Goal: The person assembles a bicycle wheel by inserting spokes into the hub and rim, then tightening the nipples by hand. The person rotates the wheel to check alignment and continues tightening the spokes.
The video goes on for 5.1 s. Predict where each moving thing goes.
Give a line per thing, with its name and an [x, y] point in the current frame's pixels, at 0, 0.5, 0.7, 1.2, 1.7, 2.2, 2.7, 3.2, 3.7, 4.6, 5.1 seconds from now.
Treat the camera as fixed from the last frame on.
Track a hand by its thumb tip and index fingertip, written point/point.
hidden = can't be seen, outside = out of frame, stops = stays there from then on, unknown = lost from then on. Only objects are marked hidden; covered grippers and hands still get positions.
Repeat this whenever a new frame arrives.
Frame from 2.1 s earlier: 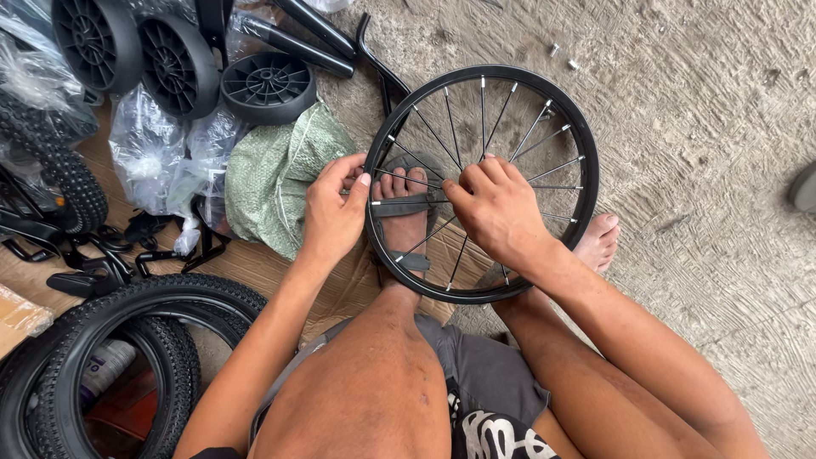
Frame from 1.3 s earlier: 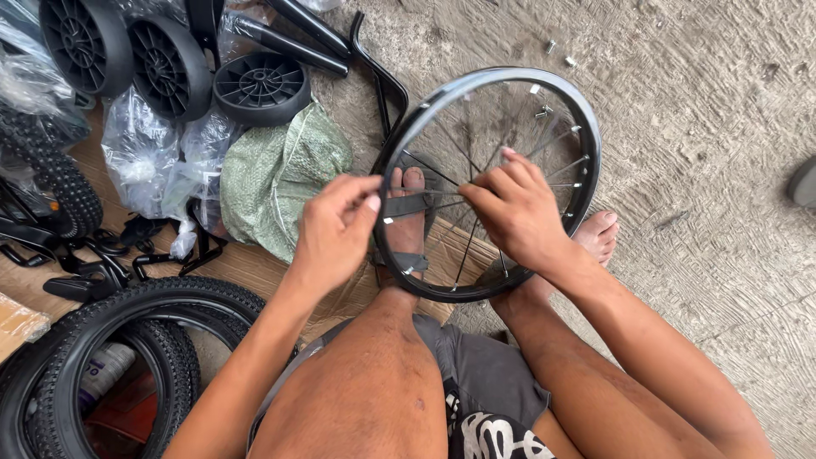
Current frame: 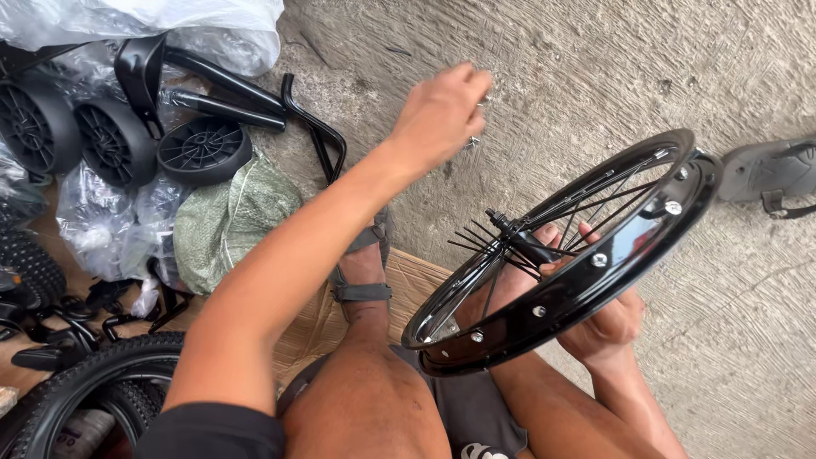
black spoked bicycle wheel: [561, 252] [521, 245] [503, 253] [487, 245] [494, 243] [497, 243] [498, 243] [499, 242] [501, 241] [497, 239] [492, 234]
small silver spoke nipple: [483, 99] [507, 299] hidden hidden hidden hidden hidden hidden hidden hidden hidden
left hand: [486, 100]/[489, 88] [496, 308]/[503, 287] [466, 317]/[479, 299] [439, 306]/[468, 286] [451, 308]/[466, 288] [458, 305]/[472, 283] [464, 307]/[467, 283] [467, 311]/[480, 287] [464, 309]/[473, 288] [462, 303]/[475, 275] [444, 292]/[458, 270]
right hand: [545, 277]/[549, 279] [521, 268]/[515, 256] [508, 275]/[500, 268] [496, 266]/[495, 256] [501, 265]/[500, 255] [501, 268]/[502, 256] [501, 265]/[502, 257] [502, 263]/[503, 256] [505, 262]/[505, 255] [503, 261]/[502, 253] [501, 259]/[497, 248]

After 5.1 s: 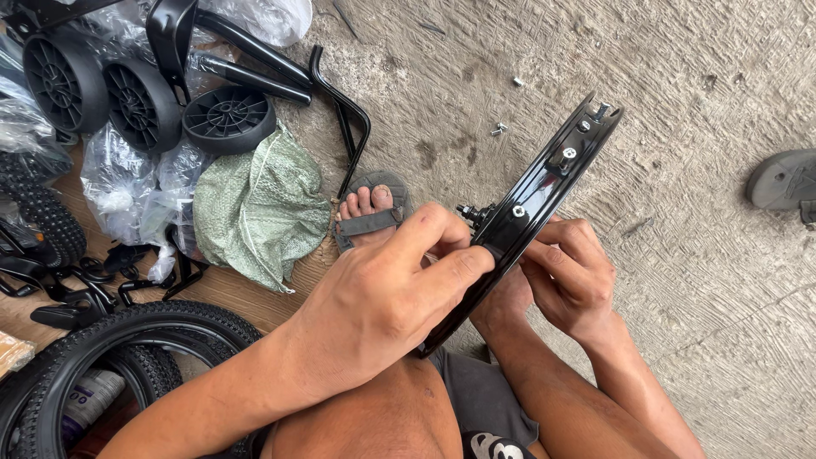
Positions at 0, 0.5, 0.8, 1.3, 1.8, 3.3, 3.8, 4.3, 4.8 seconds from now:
left hand: [464, 278]/[481, 256] [473, 283]/[497, 252] [458, 288]/[479, 267] [469, 291]/[484, 266] [492, 296]/[500, 275] [483, 286]/[502, 265] [481, 290]/[506, 264] [482, 295]/[514, 263] [493, 282]/[530, 231]
right hand: [519, 251]/[517, 240] [522, 252]/[520, 241] [518, 252]/[518, 240] [516, 253]/[514, 238] [519, 258]/[519, 241] [524, 257]/[521, 243] [524, 255]/[521, 242] [530, 256]/[525, 245] [529, 251]/[532, 255]

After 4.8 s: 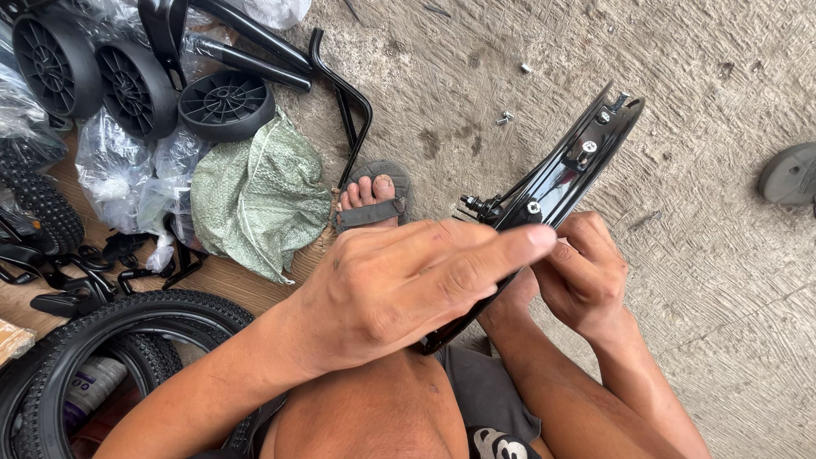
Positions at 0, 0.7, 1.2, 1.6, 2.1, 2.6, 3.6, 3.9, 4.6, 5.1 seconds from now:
small silver spoke nipple: [505, 119] [505, 119] [505, 119] [505, 119] [505, 119] [505, 119] [498, 257] [494, 260] hidden hidden
left hand: [497, 277]/[539, 225] [491, 275]/[533, 225] [491, 282]/[517, 200] [472, 267]/[496, 229] [469, 264]/[480, 243] [452, 136]/[456, 105] [487, 272]/[489, 246] [474, 276]/[476, 253] [485, 280]/[494, 261] [487, 288]/[508, 260]
right hand: [533, 244]/[537, 248] [535, 248]/[532, 241] [527, 246]/[528, 234] [528, 244]/[525, 230] [525, 251]/[523, 235] stops

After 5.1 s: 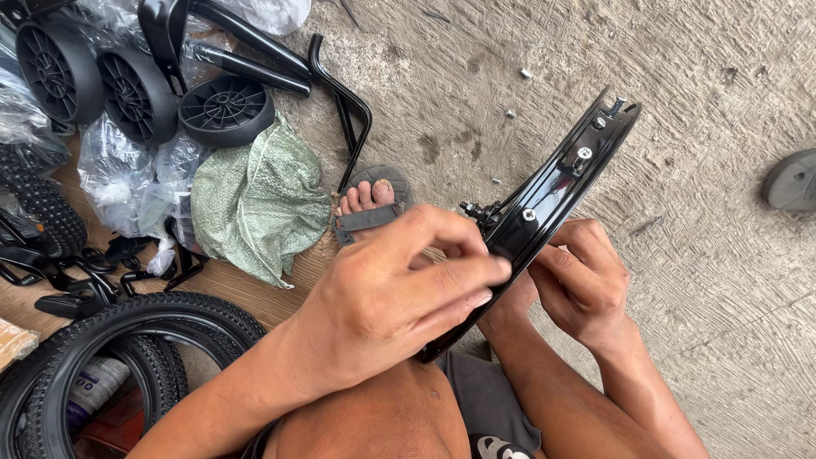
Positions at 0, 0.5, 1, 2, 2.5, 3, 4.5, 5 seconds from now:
left hand: [483, 297]/[504, 269] [469, 279]/[488, 258] [469, 290]/[494, 263] [482, 297]/[501, 275] [481, 297]/[500, 276] [487, 303]/[503, 283] [485, 295]/[494, 275] [490, 304]/[505, 279]

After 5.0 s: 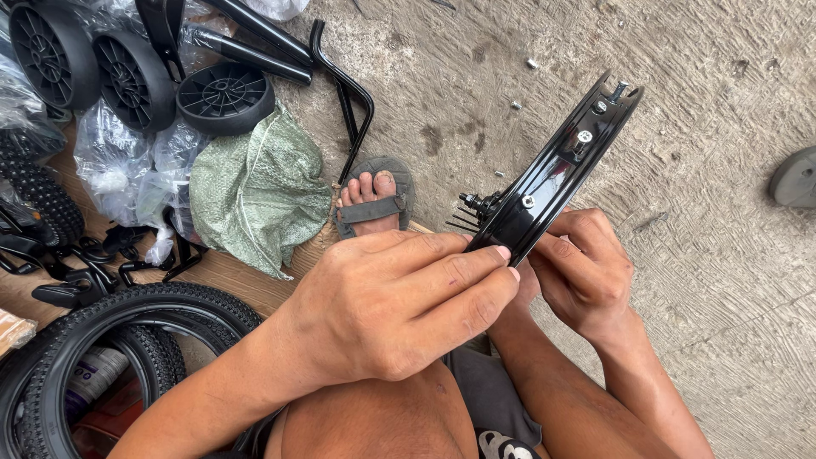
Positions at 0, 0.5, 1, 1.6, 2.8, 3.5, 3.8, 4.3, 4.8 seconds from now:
left hand: [494, 297]/[510, 273] [492, 286]/[519, 265] [498, 285]/[512, 265] [478, 284]/[496, 259] [478, 274]/[483, 252] [472, 282]/[493, 255] [459, 287]/[481, 264] [476, 283]/[500, 258] [477, 282]/[510, 247]

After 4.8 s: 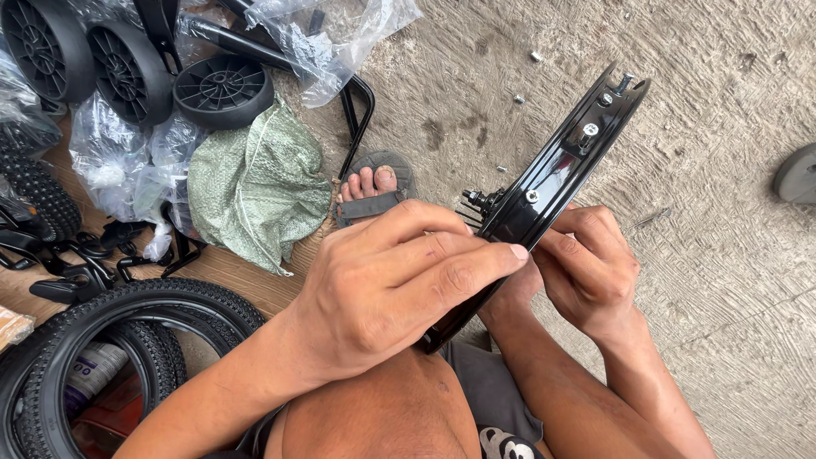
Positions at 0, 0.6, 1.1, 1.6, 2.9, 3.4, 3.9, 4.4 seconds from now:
black spoked bicycle wheel: [528, 208] [528, 208] [527, 209] [527, 210] [521, 204] [512, 203] [501, 203] [500, 204]
small silver spoke nipple: hidden hidden hidden hidden [482, 252] [463, 255] [444, 253] [448, 241]
left hand: [480, 279]/[515, 244] [490, 268]/[533, 226] [487, 264]/[532, 225] [483, 259]/[530, 218] [479, 265]/[508, 196] [460, 276]/[473, 184] [438, 271]/[442, 183] [433, 252]/[457, 182]
right hand: [534, 240]/[534, 229] [533, 240]/[537, 231] [532, 239]/[534, 228] [533, 244]/[534, 230] [528, 240]/[526, 226] [518, 242]/[516, 228] [510, 248]/[507, 229] [512, 249]/[506, 230]

